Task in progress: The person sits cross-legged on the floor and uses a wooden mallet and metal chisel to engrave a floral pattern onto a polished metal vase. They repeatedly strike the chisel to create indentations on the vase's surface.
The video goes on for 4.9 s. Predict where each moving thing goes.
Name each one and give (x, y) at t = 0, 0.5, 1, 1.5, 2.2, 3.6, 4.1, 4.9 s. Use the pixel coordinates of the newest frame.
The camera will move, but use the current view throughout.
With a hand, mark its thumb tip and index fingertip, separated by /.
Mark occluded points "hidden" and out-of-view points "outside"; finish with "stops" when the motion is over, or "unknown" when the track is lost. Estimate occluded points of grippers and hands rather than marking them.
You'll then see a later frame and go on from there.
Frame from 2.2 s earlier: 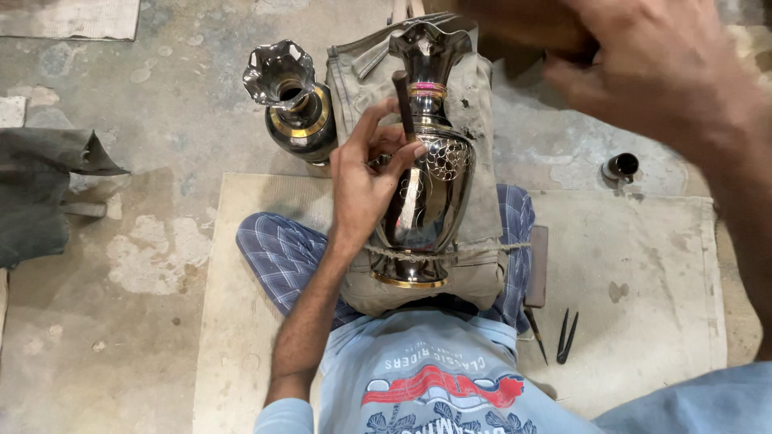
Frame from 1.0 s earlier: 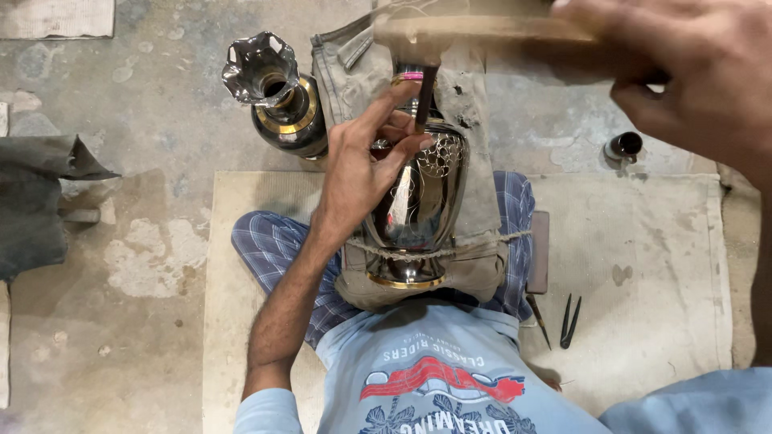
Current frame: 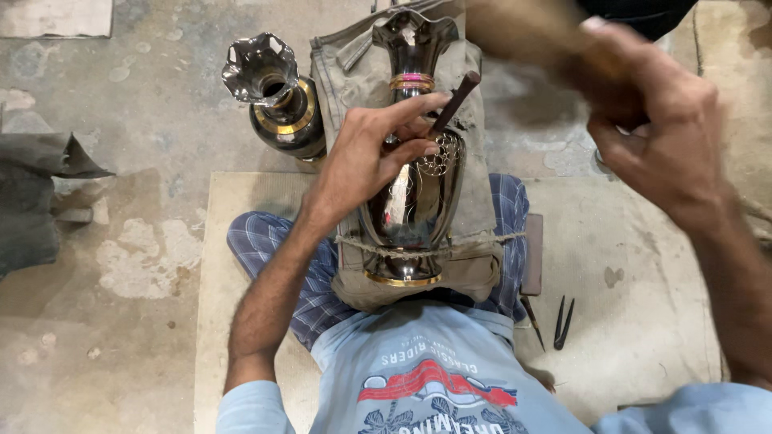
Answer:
flat wooden mallet: (567, 51) (642, 101) (560, 134) (546, 69) (503, 30) (510, 52) (514, 63) (564, 76)
dark metal chisel: (451, 108) (472, 137) (468, 141) (425, 115) (385, 120) (426, 110) (431, 112) (468, 130)
left hand: (433, 149)/(446, 95) (439, 160)/(474, 119) (437, 162)/(469, 121) (422, 148)/(421, 99) (410, 155)/(379, 114) (424, 149)/(417, 95) (429, 149)/(423, 97) (440, 163)/(464, 114)
right hand: (599, 110)/(601, 54) (576, 147)/(600, 111) (572, 146)/(585, 128) (607, 79)/(603, 16) (566, 76)/(562, 24) (583, 84)/(567, 38) (581, 88)/(559, 36) (568, 123)/(580, 97)

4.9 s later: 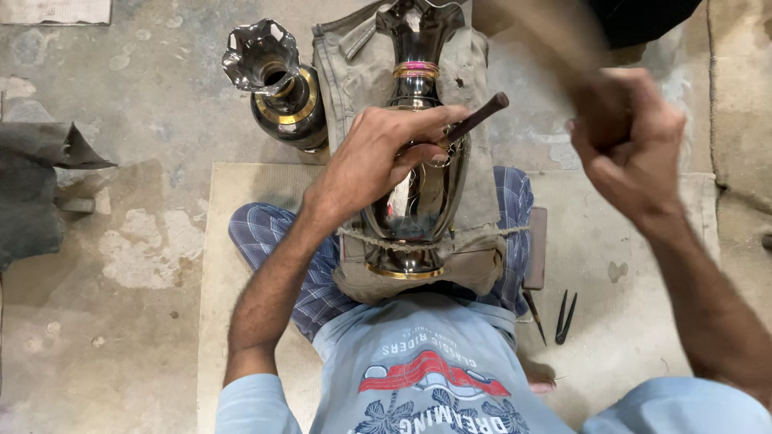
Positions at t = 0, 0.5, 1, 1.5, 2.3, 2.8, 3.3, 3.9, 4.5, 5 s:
flat wooden mallet: (573, 66) (652, 93) (603, 36) (528, 14) (516, 36) (507, 21) (522, 50) (559, 32) (525, 55) (543, 69)
dark metal chisel: (473, 122) (473, 136) (432, 110) (403, 114) (417, 106) (423, 108) (423, 107) (428, 104) (437, 107) (450, 113)
left hand: (444, 156)/(469, 105) (443, 162)/(470, 117) (427, 145)/(426, 97) (421, 148)/(396, 104) (426, 142)/(408, 90) (429, 147)/(418, 95) (429, 146)/(416, 92) (429, 146)/(420, 93) (433, 148)/(430, 95) (437, 152)/(447, 101)
right hand: (576, 115)/(588, 88) (574, 141)/(588, 126) (571, 78)/(578, 7) (546, 54)/(546, 0) (571, 79)/(540, 17) (569, 75)/(543, 4) (597, 85)/(559, 13) (568, 87)/outside (576, 86)/(567, 29) (574, 110)/(578, 64)

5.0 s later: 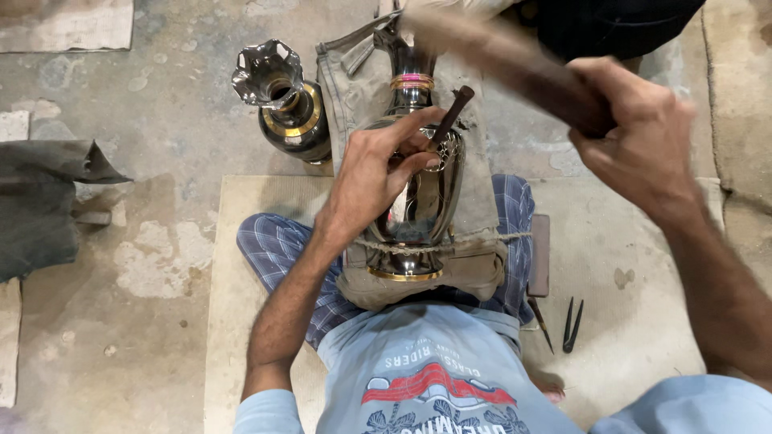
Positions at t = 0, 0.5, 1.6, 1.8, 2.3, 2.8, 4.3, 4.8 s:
flat wooden mallet: (537, 78) (572, 121) (527, 86) (524, 55) (507, 84) (549, 67) (633, 137) (542, 204)
dark metal chisel: (448, 122) (473, 149) (435, 122) (413, 125) (411, 129) (435, 125) (477, 164) (469, 197)
left hand: (435, 160)/(444, 111) (444, 177)/(470, 132) (425, 161)/(425, 112) (421, 163)/(406, 118) (420, 163)/(402, 118) (429, 163)/(425, 112) (446, 188)/(476, 150) (437, 188)/(487, 181)
right hand: (569, 117)/(570, 73) (557, 162)/(570, 139) (577, 121)/(544, 50) (547, 101)/(520, 9) (563, 112)/(526, 45) (561, 116)/(550, 37) (556, 181)/(567, 168) (554, 189)/(567, 180)

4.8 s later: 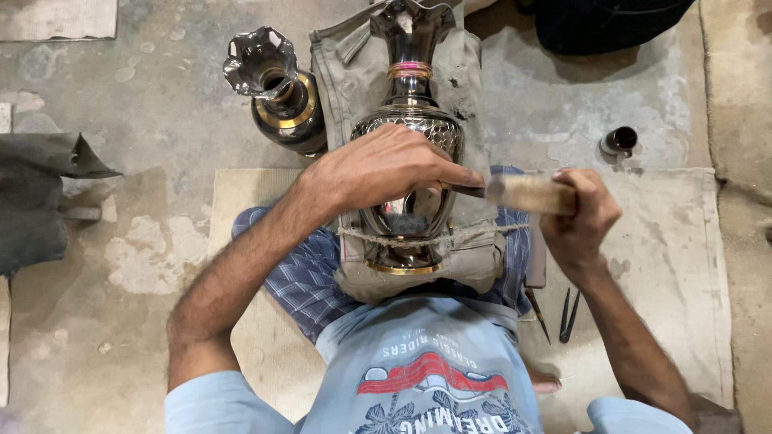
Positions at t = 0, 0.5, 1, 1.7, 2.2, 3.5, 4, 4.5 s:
flat wooden mallet: (540, 195) (554, 143) (542, 92) (548, 39) (456, 60) (557, 62) (574, 68) (583, 77)
dark metal chisel: (468, 189) (473, 163) (443, 135) (404, 133) (382, 142) (444, 126) (451, 129) (456, 131)
left hand: (436, 180)/(486, 172) (440, 187)/(473, 151) (430, 166)/(442, 121) (416, 165)/(397, 124) (409, 168)/(377, 134) (432, 161)/(442, 112) (437, 165)/(446, 109) (436, 167)/(450, 118)
right hand: (553, 181)/(565, 171) (569, 162)/(573, 155) (575, 125)/(587, 79) (569, 81)/(555, 7) (531, 65)/(469, 21) (584, 114)/(576, 47) (586, 123)/(588, 72) (579, 130)/(588, 93)

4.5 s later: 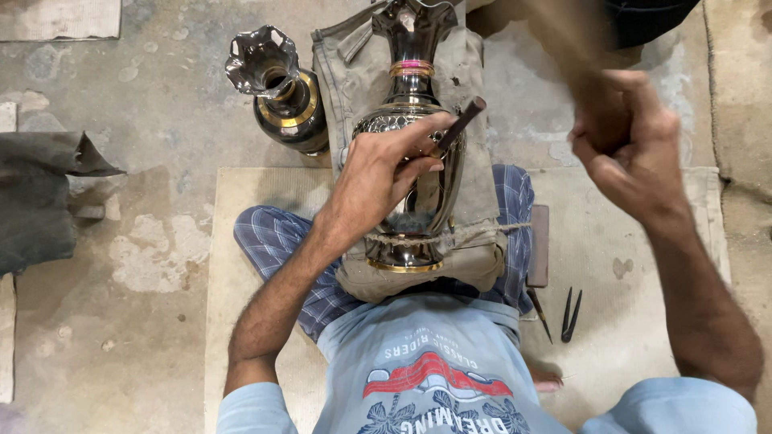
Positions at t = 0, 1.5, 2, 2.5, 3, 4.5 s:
flat wooden mallet: (585, 75) (595, 170) (546, 197) (546, 237) (603, 233) (488, 74)
dark metal chisel: (457, 129) (476, 158) (469, 189) (475, 215) (474, 198) (394, 140)
left hand: (437, 165)/(451, 116) (445, 182)/(477, 139) (438, 185)/(484, 170) (426, 188)/(481, 195) (419, 188)/(479, 175) (411, 170)/(390, 129)
right hand: (580, 128)/(589, 91) (565, 179)/(585, 159) (554, 202)/(568, 192) (550, 214)/(571, 211) (565, 201)/(585, 192) (550, 77)/(489, 32)

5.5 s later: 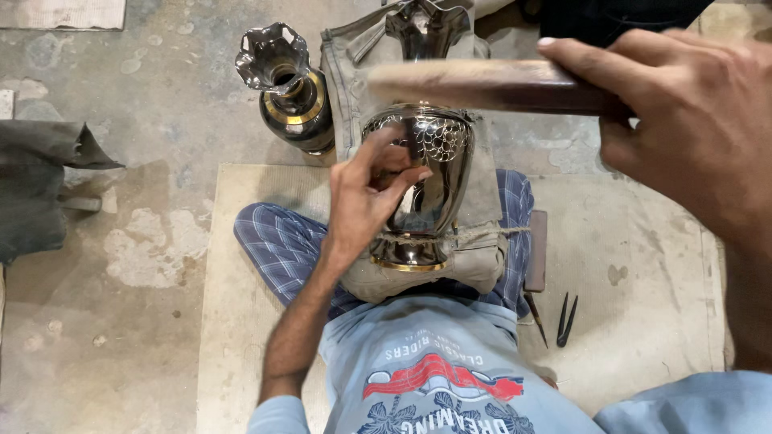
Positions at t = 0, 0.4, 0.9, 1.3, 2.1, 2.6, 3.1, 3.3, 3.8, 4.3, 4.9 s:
flat wooden mallet: (537, 88) (537, 146) (595, 129) (627, 145) (555, 198) (533, 147) (591, 92) (567, 97) (578, 97) (592, 91) (547, 133)
dark metal chisel: (408, 147) (464, 149) (474, 154) (476, 162) (471, 190) (446, 135) (450, 134) (450, 136) (459, 146) (458, 153) (458, 154)
left hand: (425, 170)/(408, 128) (442, 180)/(461, 133) (447, 184)/(467, 139) (444, 187)/(472, 144) (432, 195)/(471, 171) (435, 169)/(443, 117) (435, 169)/(447, 117) (435, 171)/(447, 121) (441, 175)/(456, 125) (439, 181)/(456, 131) (438, 184)/(455, 135)
right hand: (602, 113)/(556, 41) (567, 167)/(561, 125) (581, 162)/(592, 143) (584, 167)/(596, 149) (573, 190)/(578, 180) (551, 196)/(561, 145) (586, 156)/(604, 107) (590, 148)/(599, 96) (577, 149)/(592, 101) (580, 155)/(595, 116) (585, 155)/(591, 118)

